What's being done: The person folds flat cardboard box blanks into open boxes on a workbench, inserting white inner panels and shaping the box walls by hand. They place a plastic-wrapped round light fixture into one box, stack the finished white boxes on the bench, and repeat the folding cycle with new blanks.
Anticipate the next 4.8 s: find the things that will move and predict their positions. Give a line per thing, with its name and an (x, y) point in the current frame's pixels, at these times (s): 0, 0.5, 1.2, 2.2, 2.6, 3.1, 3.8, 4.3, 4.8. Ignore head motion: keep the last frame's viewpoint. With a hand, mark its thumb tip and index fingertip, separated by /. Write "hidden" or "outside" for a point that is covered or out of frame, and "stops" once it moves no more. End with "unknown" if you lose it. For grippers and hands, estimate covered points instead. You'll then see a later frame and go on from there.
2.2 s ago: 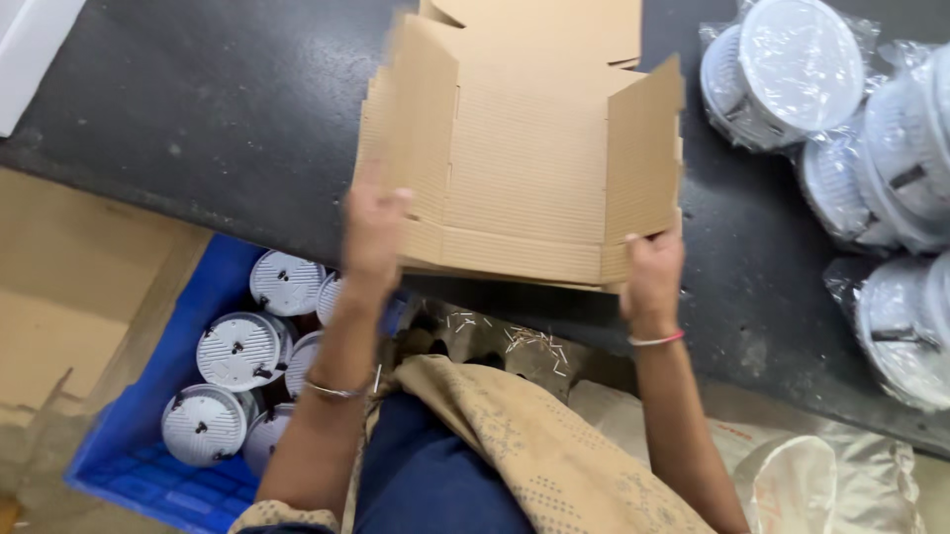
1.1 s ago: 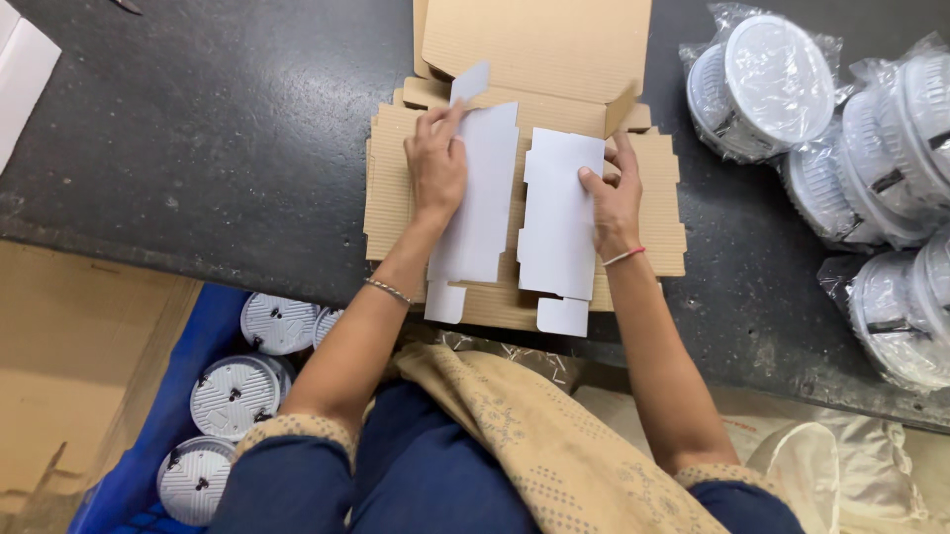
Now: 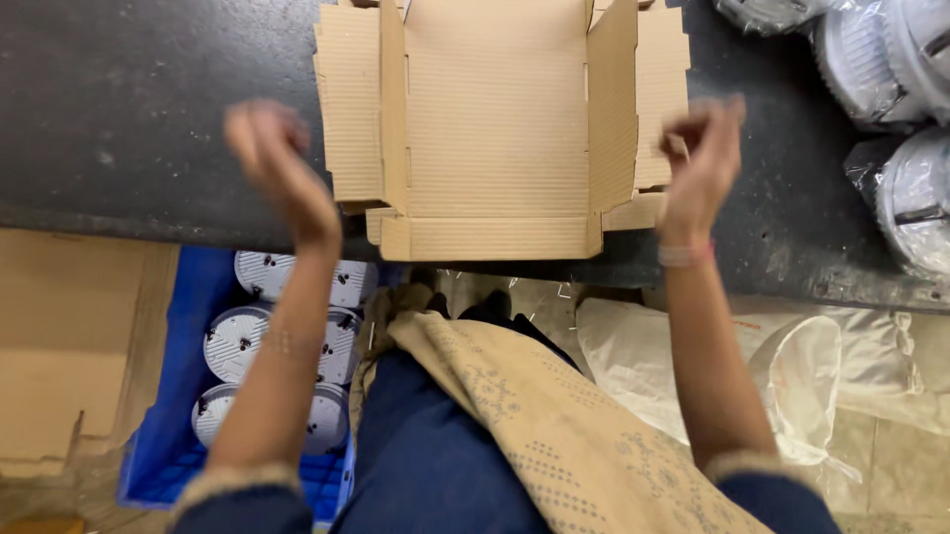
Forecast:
white and brown cardboard box: (497, 119) (493, 108) (511, 72) (516, 85) (526, 90) (555, 50) (567, 56) (484, 9) (474, 26)
left hand: (259, 115)/(285, 127) (437, 237)/(438, 196) outside (415, 13)/outside (453, 47)/(412, 16) (444, 95)/(407, 92) (497, 118)/(500, 113) (506, 119)/(482, 107) (508, 157)/(482, 149)
right hand: (741, 105)/(686, 120) (528, 266)/(529, 247) (550, 195)/(529, 186) (522, 213)/(458, 188) (520, 213)/(497, 189) (543, 161)/(537, 127) (531, 174)/(548, 162) (601, 103)/(592, 64) (605, 110)/(564, 97)

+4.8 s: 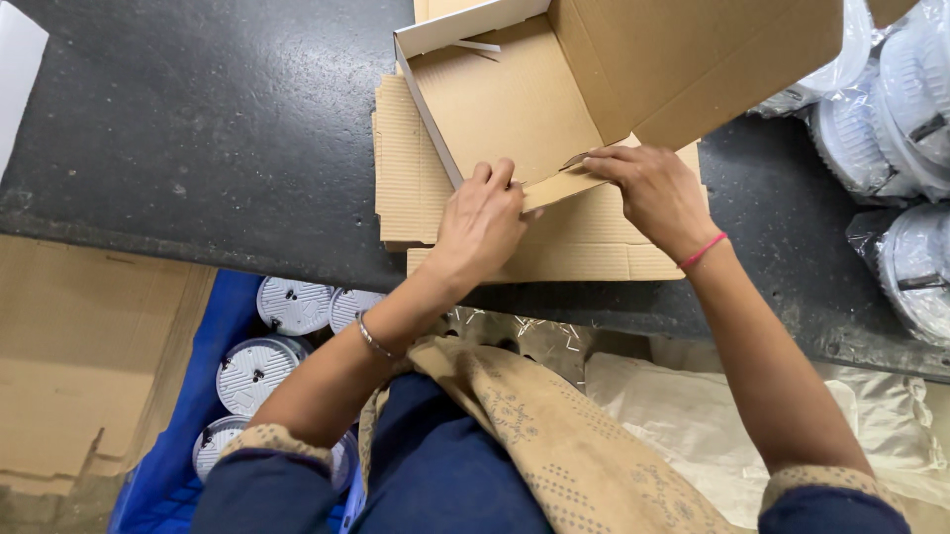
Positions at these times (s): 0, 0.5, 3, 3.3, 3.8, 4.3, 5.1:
white and brown cardboard box: (512, 101) (516, 84) (528, 140) (523, 143) (541, 129) (538, 130) (536, 146)
plastic-wrapped round light fixture: (846, 52) (846, 52) (852, 24) (657, 134) (536, 159) (536, 159) hidden
left hand: (537, 213)/(513, 204) (509, 169)/(496, 147) (458, 180)/(435, 123) (472, 141)/(439, 111) outside outside (462, 247)/(466, 171)
right hand: (625, 177)/(589, 164) (595, 140)/(569, 111) (949, 2)/(937, 6) (757, 119)/(731, 115) (723, 35)/(738, 43) (677, 25)/outside (607, 245)/(614, 173)

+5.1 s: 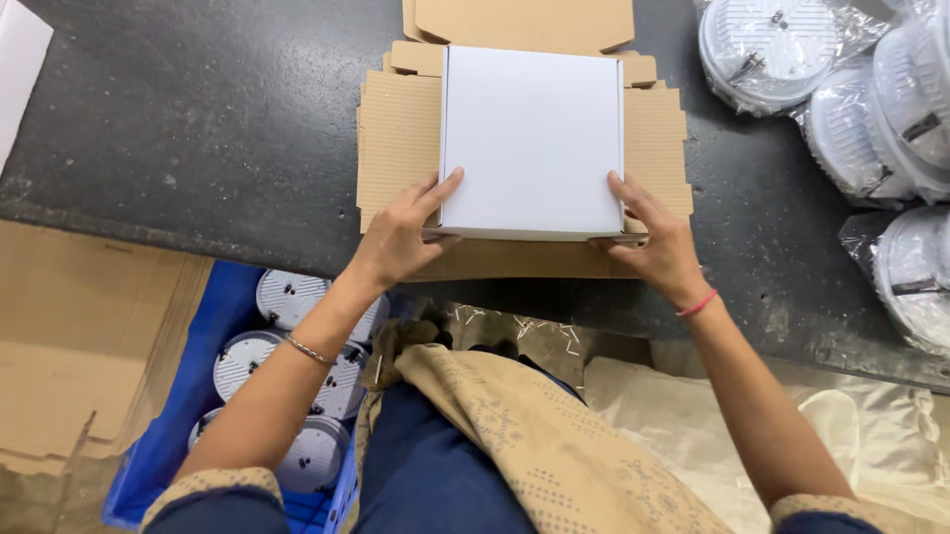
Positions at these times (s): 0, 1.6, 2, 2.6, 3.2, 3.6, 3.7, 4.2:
white and brown cardboard box: (531, 144) (576, 36) (574, 35) (565, 48) (566, 51) (557, 50) (557, 51) (556, 61)
right hand: (603, 245)/(610, 172) outside outside (708, 48)/(738, 48) (714, 52)/(740, 19) (644, 48)/outside (644, 47)/outside (646, 41)/outside

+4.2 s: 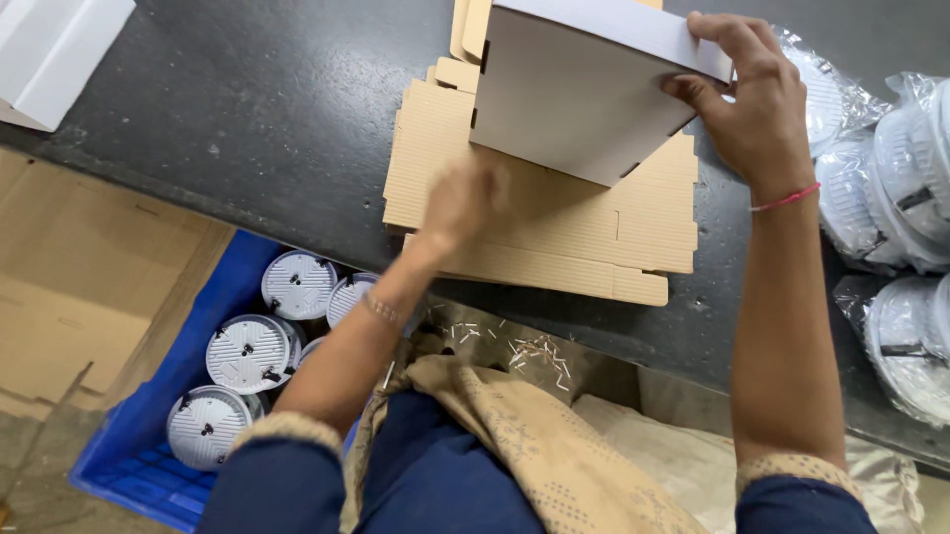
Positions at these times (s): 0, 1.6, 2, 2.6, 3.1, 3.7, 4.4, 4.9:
white and brown cardboard box: (546, 193) (546, 193) (546, 193) (546, 193) (546, 169) (550, 169) stops
right hand: (669, 81)/(697, 26) (483, 249)/(473, 248) (505, 245)/(494, 240) (559, 207)/(579, 169) (667, 239)/(718, 225) (668, 237)/(707, 218) (709, 247)/(727, 215) (643, 242)/(668, 210)

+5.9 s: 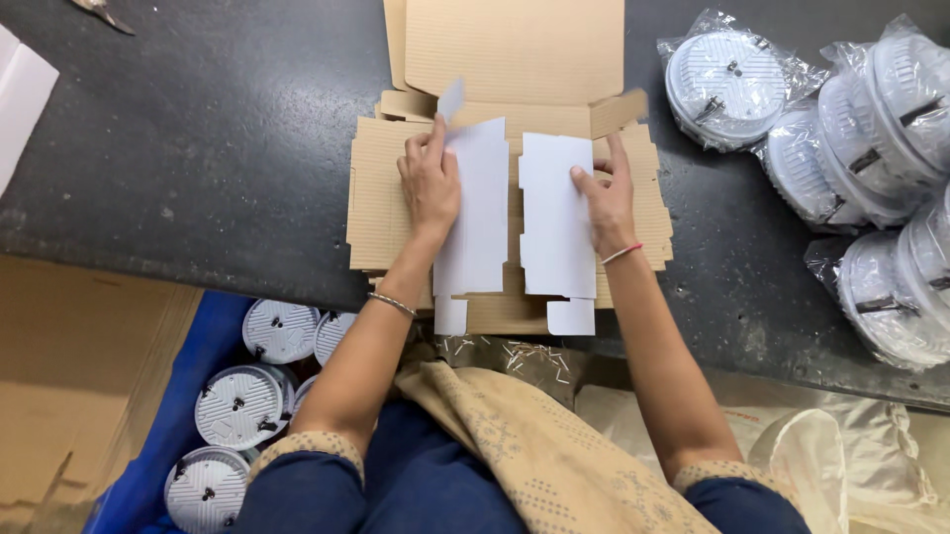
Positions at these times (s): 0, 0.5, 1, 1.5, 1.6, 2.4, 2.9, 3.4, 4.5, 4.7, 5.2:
white and brown cardboard box: (515, 193) (518, 196) (512, 207) (517, 224) (516, 224) (500, 216) (512, 209) (518, 202) (514, 171) stops
left hand: (453, 151)/(440, 116) (457, 112)/(452, 125) (405, 90)/(428, 109) (488, 376)/(472, 336) (486, 362)/(473, 328) (431, 317)/(399, 314) (456, 311)/(463, 291) (470, 307)/(464, 278) (388, 56)/(422, 71) (405, 52)/(448, 75) (435, 101)/(421, 87)
right hand: (575, 171)/(606, 137) (576, 122)/(577, 136) (621, 102)/(594, 132) (547, 370)/(550, 348) (552, 369)/(554, 354) (465, 362)/(464, 346) (539, 320)/(518, 293) (615, 308)/(638, 292) (546, 266)/(532, 258) (546, 269)/(530, 261) (546, 276)/(486, 243)

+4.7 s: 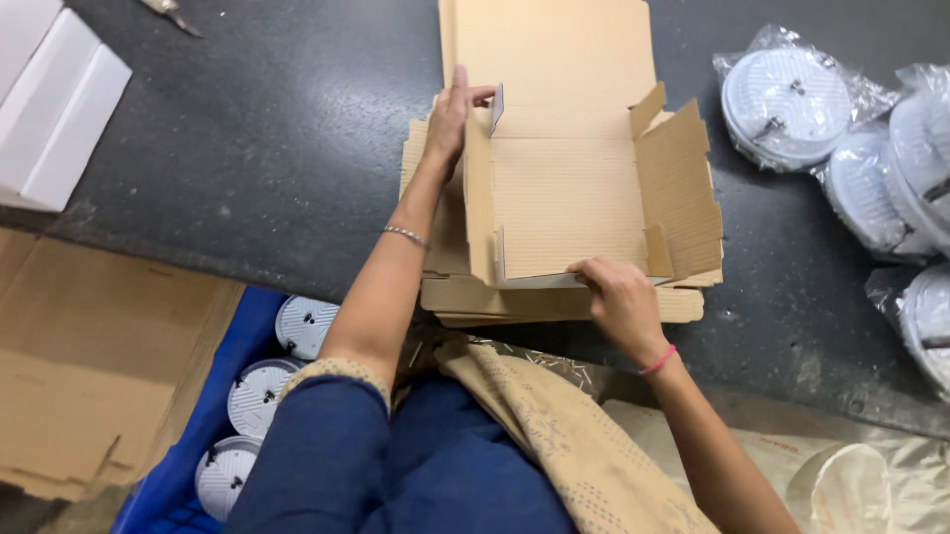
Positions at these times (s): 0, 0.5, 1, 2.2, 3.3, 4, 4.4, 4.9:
white and brown cardboard box: (567, 185) (568, 187) (578, 192) (625, 181) (559, 173) (559, 174) (545, 158) (552, 172)
left hand: (461, 61)/(498, 84) (487, 110)/(472, 95) (518, 153)/(488, 121) (599, 261)/(572, 241) (568, 261)/(540, 260) (550, 276)/(549, 274) (545, 245)/(541, 211) (573, 260)/(552, 253)
right hand: (590, 283)/(574, 273) (592, 291)/(532, 254) (570, 296)/(565, 285) (610, 265)/(623, 262) (651, 272)/(639, 235) (658, 257)/(621, 247) (629, 223)/(600, 190) (585, 260)/(595, 236)

